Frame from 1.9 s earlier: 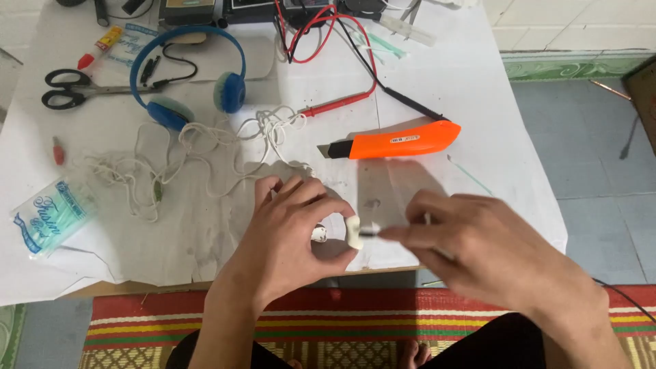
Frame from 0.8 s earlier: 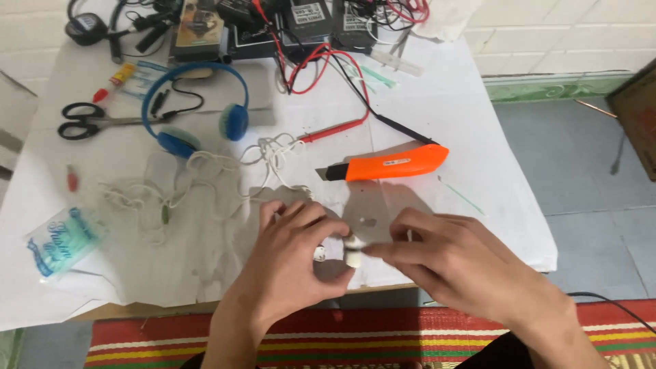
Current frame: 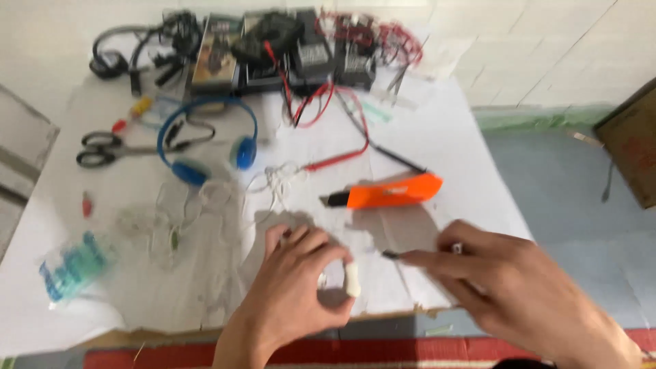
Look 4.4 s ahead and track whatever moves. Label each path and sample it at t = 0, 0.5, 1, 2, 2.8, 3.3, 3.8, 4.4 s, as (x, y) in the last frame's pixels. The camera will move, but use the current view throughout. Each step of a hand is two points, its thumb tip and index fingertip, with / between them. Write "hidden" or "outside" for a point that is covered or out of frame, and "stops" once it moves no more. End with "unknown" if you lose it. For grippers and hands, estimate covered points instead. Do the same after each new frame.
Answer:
white plastic casing half: (352, 279) (345, 234) stops
white plastic casing half: (322, 280) (322, 280) (314, 278) (318, 259) (327, 265) (323, 264) stops
light blue toothbrush with dark bristles: (394, 255) (422, 244) (379, 257) (363, 245) (369, 250) (326, 258) stops
left hand: (349, 301)/(346, 267) (289, 241)/(295, 212) (301, 288)/(301, 279) (309, 273)/(305, 259) (312, 260)/(312, 255) (315, 278)/(307, 269) (312, 276)/(304, 272) (312, 300)/(313, 267)
right hand: (437, 274)/(399, 259) (474, 269)/(435, 244) (424, 272)/(389, 258) (396, 266)/(372, 247) (409, 276)/(379, 252) (353, 287)/(334, 259) (352, 297)/(336, 260) (348, 302)/(334, 261)

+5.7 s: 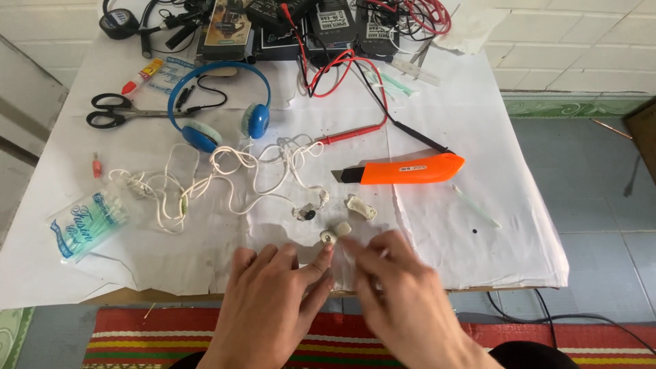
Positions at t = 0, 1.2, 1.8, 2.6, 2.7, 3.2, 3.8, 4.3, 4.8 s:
white plastic casing half: (335, 233) (331, 233) (330, 233) (332, 243) (327, 241) (330, 240) (333, 239) (343, 247) (343, 247)
light blue toothbrush with dark bristles: (339, 239) (328, 234) (325, 246) (352, 236) (336, 247) (324, 249) hidden hidden (472, 256)
left hand: (329, 281)/(330, 249) (325, 279)/(323, 251) (323, 281)/(321, 256) (321, 243)/(318, 245) (316, 237)/(312, 233) (320, 254)/(317, 232) (322, 255)/(320, 240) (262, 209)/(248, 174) (286, 218)/(291, 177)
right hand: (360, 274)/(340, 238) (356, 272)/(339, 239) (362, 273)/(332, 246) (382, 271)/(357, 235) (364, 283)/(346, 249) (354, 279)/(337, 252) (424, 247)/(401, 218) (390, 235)/(391, 188) (365, 226)/(376, 200)

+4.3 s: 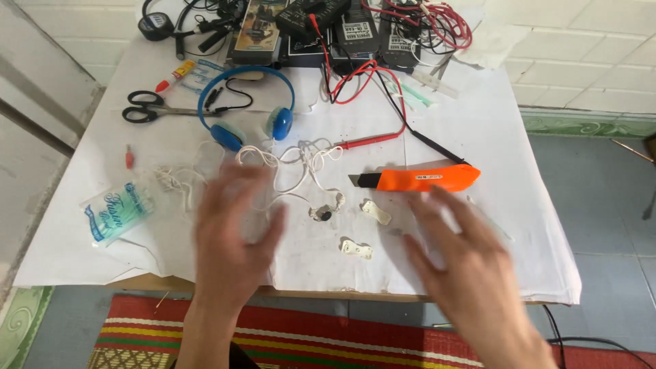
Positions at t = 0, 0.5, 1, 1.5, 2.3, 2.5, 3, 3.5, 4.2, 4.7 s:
white plastic casing half: (376, 212) (376, 212) (370, 223) (369, 229) (373, 229) (372, 229) (366, 236) (368, 231) (322, 217) (304, 216)
white earphone cable with small circuit board: (251, 164) (251, 164) (251, 164) (251, 164) (251, 164) (251, 164) (236, 170) (239, 168) (243, 150) (243, 163)
left hand: (284, 207)/(273, 173) (305, 217)/(312, 178) (311, 220)/(324, 196) (310, 227)/(326, 198) (301, 220)/(315, 192) (293, 216)/(309, 193) (302, 216)/(308, 210) (291, 231)/(310, 216) (315, 232)/(310, 229) (298, 248)/(296, 214)
right hand: (404, 240)/(407, 195) (379, 229)/(391, 206) (379, 234)/(385, 223) (383, 234)/(382, 221) (386, 235)/(384, 223) (384, 235)/(384, 225) (384, 238)/(380, 232) (381, 234)/(379, 231) (327, 217)/(323, 210) (321, 212)/(301, 196)

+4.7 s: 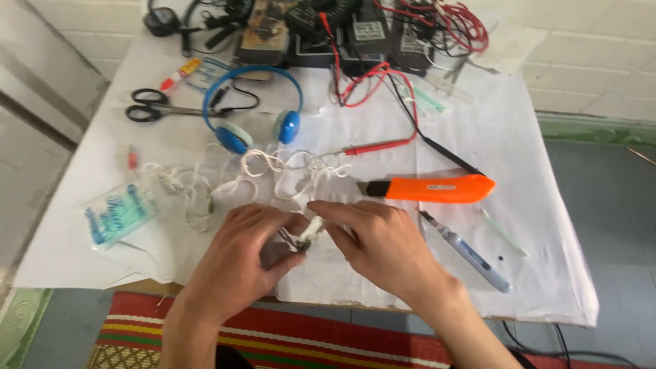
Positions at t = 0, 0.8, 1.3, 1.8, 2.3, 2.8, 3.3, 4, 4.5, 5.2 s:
white plastic casing half: (313, 228) (336, 243) (338, 248) (334, 241) (325, 225) (320, 218) (313, 216) (311, 206) stops
left hand: (305, 261)/(303, 225) (306, 254)/(311, 245) (311, 259)/(317, 246) (312, 248)/(311, 248) (311, 241)/(311, 232) (309, 229)/(311, 221) (302, 214)/(303, 208) (300, 204)/(299, 199) (309, 206)/(305, 198) (305, 205)/(300, 201)
right hand: (330, 224)/(310, 206) (348, 246)/(349, 236) (350, 250)/(343, 244) (349, 243)/(348, 238) (340, 232)/(339, 231) (330, 222)/(325, 219) (325, 217)/(318, 217) (321, 207)/(314, 203) stops

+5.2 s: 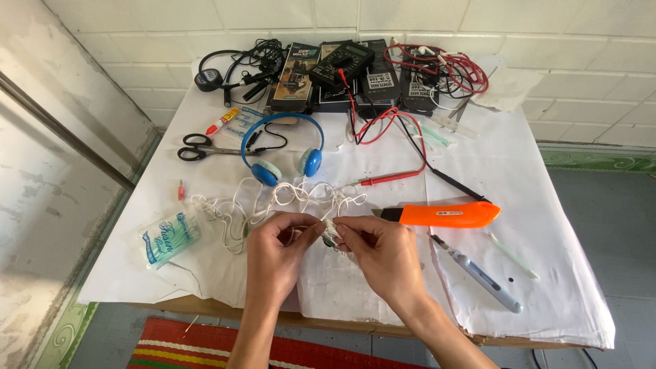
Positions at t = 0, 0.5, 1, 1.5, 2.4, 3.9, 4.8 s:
white plastic casing half: (331, 228) (330, 231) (330, 232) (335, 241) (339, 257) (351, 221) (361, 214)
white earphone cable with small circuit board: (278, 201) (277, 201) (279, 202) (279, 202) (281, 203) (265, 197) (272, 196)
left hand: (324, 227)/(320, 224) (324, 230)/(324, 224) (326, 233)/(326, 226) (328, 243)/(328, 241) (334, 263)/(334, 262) (339, 218)/(326, 211) (354, 219)/(341, 210)
right hand: (340, 230)/(334, 224) (340, 232)/(332, 225) (337, 235)/(331, 226) (338, 239)/(333, 230) (342, 242)/(336, 232) (356, 238)/(362, 222) (372, 226)/(375, 213)

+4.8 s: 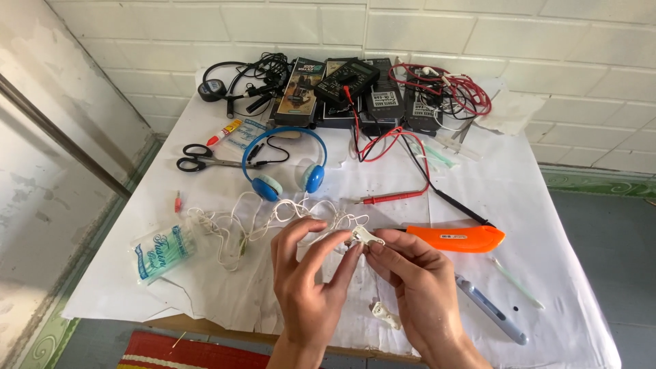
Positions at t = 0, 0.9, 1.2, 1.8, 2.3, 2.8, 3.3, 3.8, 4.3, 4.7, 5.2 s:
white plastic casing half: (367, 237) (365, 239) (360, 243) (360, 243) (363, 242) (361, 245) (358, 248) (356, 272) (357, 278) (346, 253) (348, 250)
left hand: (361, 243)/(348, 233) (345, 242)/(342, 226) (350, 251)/(346, 236) (352, 250)/(347, 234) (353, 249)/(348, 236) (349, 250)/(343, 238) (349, 249)/(345, 240) (349, 276)/(348, 265) (350, 284)/(346, 276) (340, 258)/(340, 257) (325, 245)/(336, 248)
right hand: (377, 249)/(380, 235) (370, 248)/(371, 235) (370, 250)/(370, 238) (364, 254)/(368, 240) (368, 249)/(372, 236) (362, 260)/(368, 246) (360, 262)/(365, 250) (366, 285)/(370, 275) (366, 289)/(370, 280) (354, 263)/(356, 244) (357, 258)/(358, 241)

